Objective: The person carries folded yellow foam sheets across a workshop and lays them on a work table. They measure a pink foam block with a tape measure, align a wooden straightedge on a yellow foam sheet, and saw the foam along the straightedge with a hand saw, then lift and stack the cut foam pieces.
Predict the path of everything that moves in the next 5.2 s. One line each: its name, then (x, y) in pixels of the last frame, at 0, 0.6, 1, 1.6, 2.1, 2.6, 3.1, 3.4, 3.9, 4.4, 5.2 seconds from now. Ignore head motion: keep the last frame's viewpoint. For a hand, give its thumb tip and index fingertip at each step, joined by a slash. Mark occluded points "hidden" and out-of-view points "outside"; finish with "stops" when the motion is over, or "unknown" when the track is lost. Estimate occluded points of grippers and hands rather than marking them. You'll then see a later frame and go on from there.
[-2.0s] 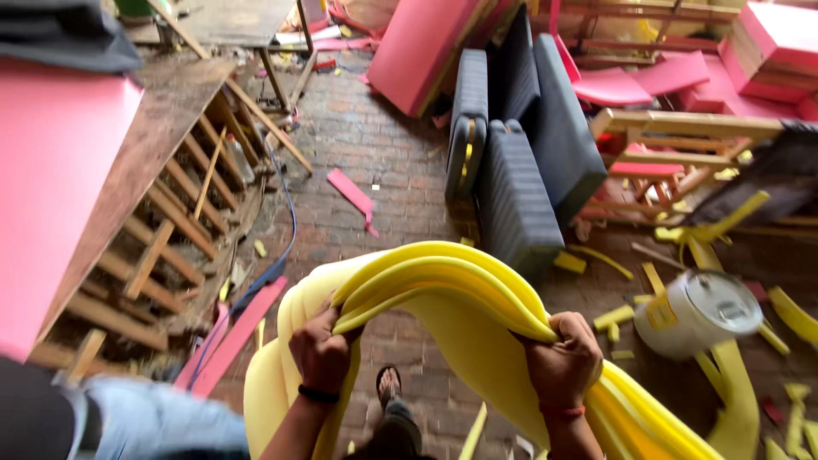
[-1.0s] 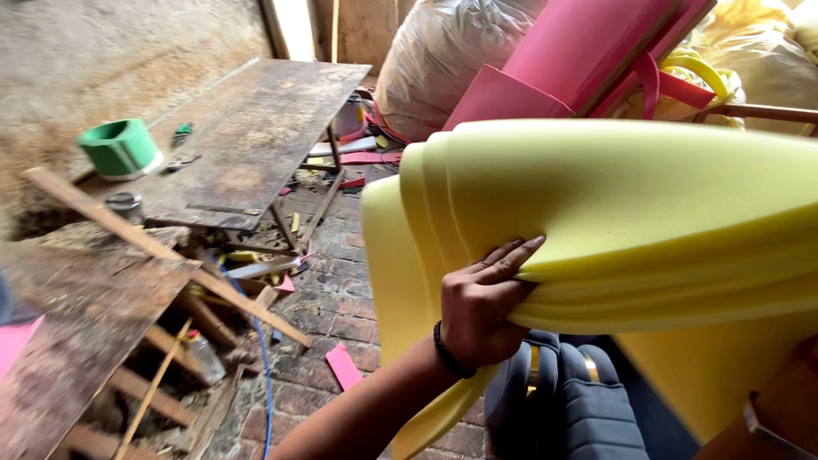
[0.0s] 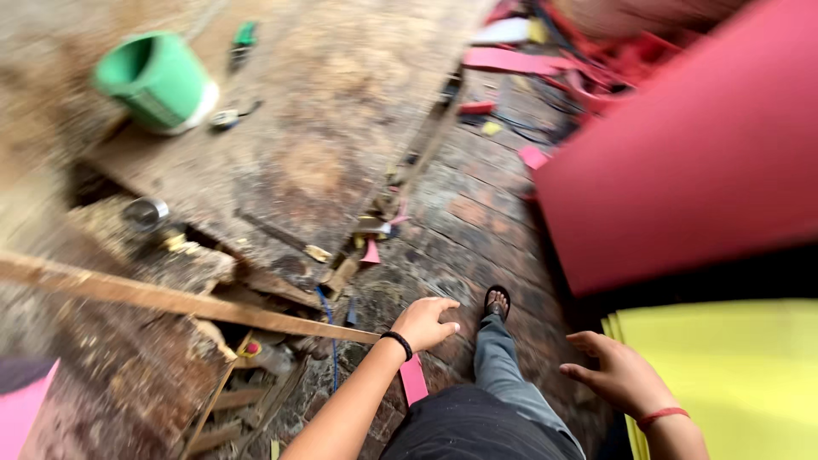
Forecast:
green foam tool container: (156, 83) (156, 83) (156, 83) (156, 83) (197, 105) (229, 124) (231, 107) (222, 119) (102, 225) (86, 270) (83, 238)
green-handled snips: (242, 43) (242, 43) (242, 43) (242, 43) (269, 57) (294, 77) (211, 10) (169, 45) (32, 147) (21, 215) (8, 141)
small tape measure: (225, 119) (225, 119) (225, 119) (261, 114) (179, 116) (208, 132) (208, 117) hidden hidden hidden hidden
wooden-handled hammer: hidden hidden (178, 111) (178, 111) (178, 111) (178, 111) (178, 111) (178, 111) (178, 111) (201, 123) (247, 167)
left hand: (455, 327)/(454, 305) (371, 216)/(356, 213) (299, 161)/(283, 159) (277, 129)/(276, 121) (229, 130)/(202, 126) (254, 158)/(236, 150) (261, 136)/(238, 129) (231, 145)/(221, 141) (116, 226)/(102, 234) (127, 262)/(93, 275) (313, 188)/(305, 197)
right hand: (559, 365)/(572, 337) (407, 140)/(396, 132) (347, 128)/(344, 127) (297, 89)/(288, 69) (302, 94)/(289, 77) (329, 101)/(312, 95) (268, 43)/(247, 39) (221, 106)/(205, 112) (190, 116)/(182, 109) (202, 131)/(195, 121) (292, 200)/(286, 211)

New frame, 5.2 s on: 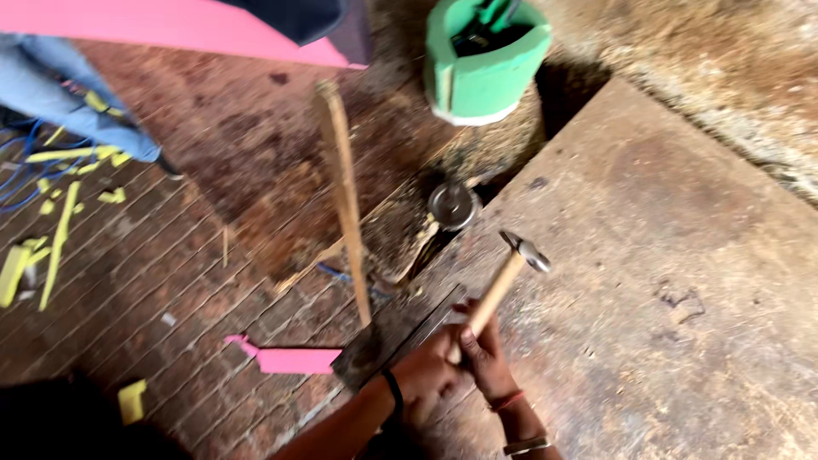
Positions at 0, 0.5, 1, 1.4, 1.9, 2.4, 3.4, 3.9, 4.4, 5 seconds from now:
wooden-handled hammer: (496, 291) (411, 198) (427, 203) (426, 186) stops
left hand: (471, 360)/(469, 339) (396, 249)/(386, 220) (402, 303)/(410, 285) outside/(205, 445) outside outside outside outside outside outside
right hand: (465, 323)/(462, 303) (437, 395)/(437, 372) (476, 398)/(476, 381) (321, 382)/(315, 378) outside outside outside outside outside outside

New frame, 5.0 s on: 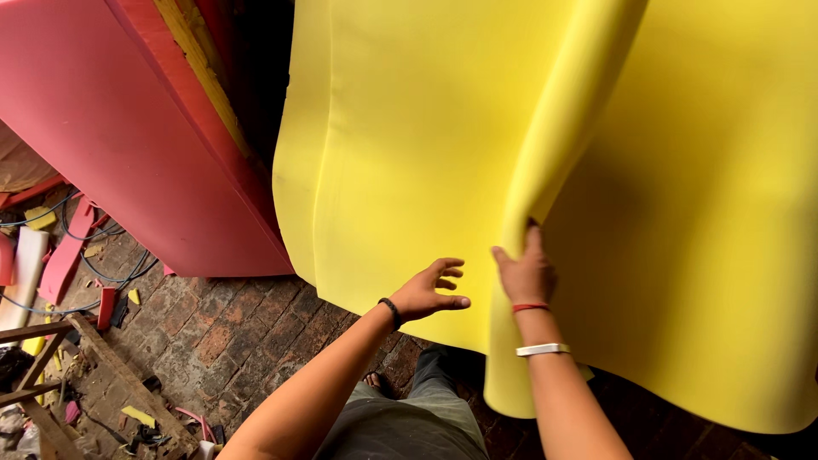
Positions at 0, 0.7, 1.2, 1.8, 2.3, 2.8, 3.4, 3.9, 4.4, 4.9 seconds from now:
large yellow foam sheet: (447, 179) (419, 187) (449, 182) (428, 131) (88, 162) outside outside outside outside outside
left hand: (463, 301)/(456, 264) (343, 239)/(330, 222) (295, 222)/(283, 223) (262, 241)/(262, 214) outside outside outside/(14, 450) outside outside outside
right hand: (490, 246)/(526, 218) (439, 235)/(485, 223) (489, 228)/(510, 222) (526, 246)/(548, 224) (210, 202)/(209, 174) outside outside outside outside outside

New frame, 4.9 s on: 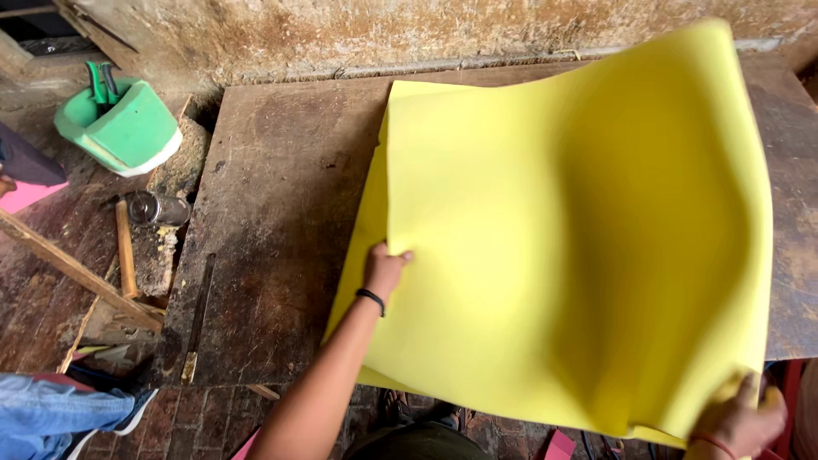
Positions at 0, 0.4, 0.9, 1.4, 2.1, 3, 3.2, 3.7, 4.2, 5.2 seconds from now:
large yellow foam sheet: (550, 256) (417, 244) (621, 223) (516, 220) (529, 191) (546, 176) (523, 176) (453, 186) stops
long thin saw blade: (199, 316) (199, 316) (199, 316) (199, 316) (199, 316) (199, 316) (199, 316) (199, 316) (183, 296) (238, 166)
left hand: (409, 253)/(409, 248) (165, 204)/(161, 202) (321, 218)/(309, 210) (248, 226)/(237, 221) (527, 346)/(516, 299) (402, 309)/(406, 321) (403, 314)/(408, 326) (391, 347)/(398, 356) (222, 347)/(207, 339) (127, 130)/(123, 124)
right hand: (742, 373)/(763, 386) outside/(697, 410) outside (666, 288)/(674, 277) outside (549, 345)/(531, 303) (555, 328)/(539, 311) (535, 332)/(533, 316) (390, 290)/(390, 287) (263, 204)/(266, 223)

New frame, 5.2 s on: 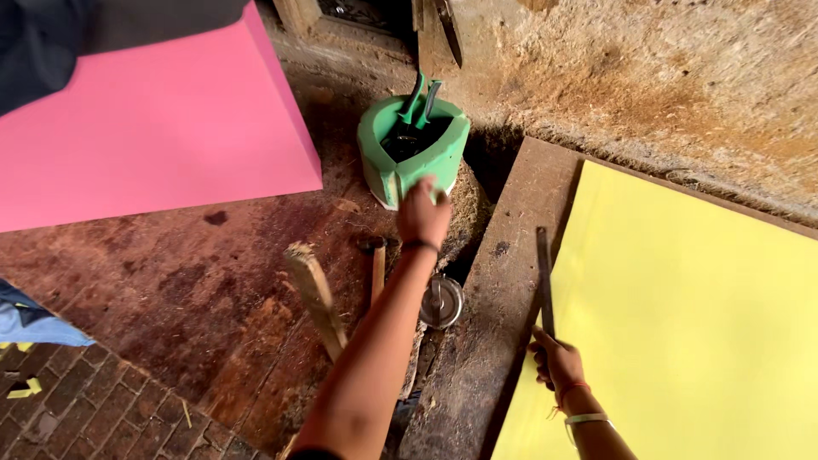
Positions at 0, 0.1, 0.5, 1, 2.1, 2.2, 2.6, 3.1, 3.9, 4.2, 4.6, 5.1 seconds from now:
small tape measure: hidden hidden hidden hidden outside outside outside outside (455, 457) outside outside outside
long thin saw blade: (544, 287) (542, 292) (537, 285) (539, 280) outside outside outside outside outside outside outside outside
left hand: (443, 194)/(438, 184) (428, 163)/(420, 150) (388, 138)/(385, 137) (391, 143)/(385, 137) outside outside outside outside outside outside outside outside
right hand: (538, 330)/(531, 353) (537, 325)/(534, 352) (536, 335)/(533, 365) (532, 326)/(531, 356) outside outside outside outside outside outside outside outside

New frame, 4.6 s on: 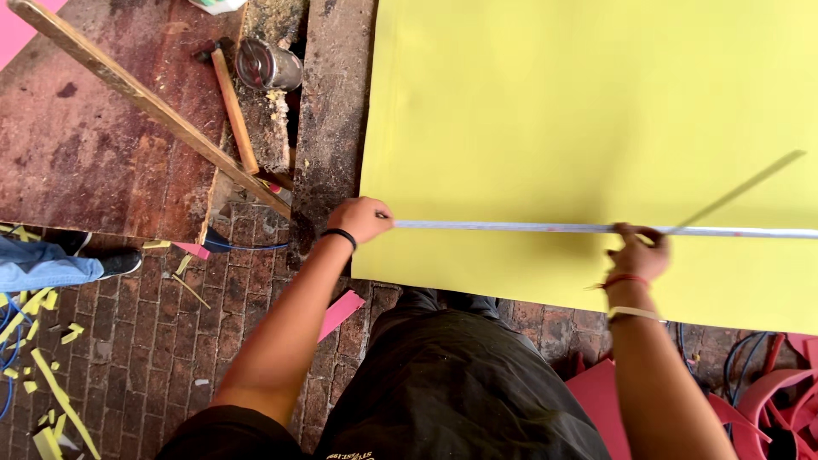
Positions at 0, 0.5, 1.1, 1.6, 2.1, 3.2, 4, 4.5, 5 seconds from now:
small tape measure: (380, 220) (444, 252) (536, 438) outside outside outside outside outside outside
long thin saw blade: (731, 195) (677, 405) outside outside outside outside outside outside outside
left hand: (391, 225)/(390, 223) (451, 260)/(449, 256) (537, 442)/(532, 437) outside outside (749, 436)/(744, 440) (733, 424)/(730, 428) (731, 419)/(726, 421) (721, 423)/(714, 420)
right hand: (625, 219)/(641, 223) (668, 353)/(677, 366) outside outside outside outside outside outside outside

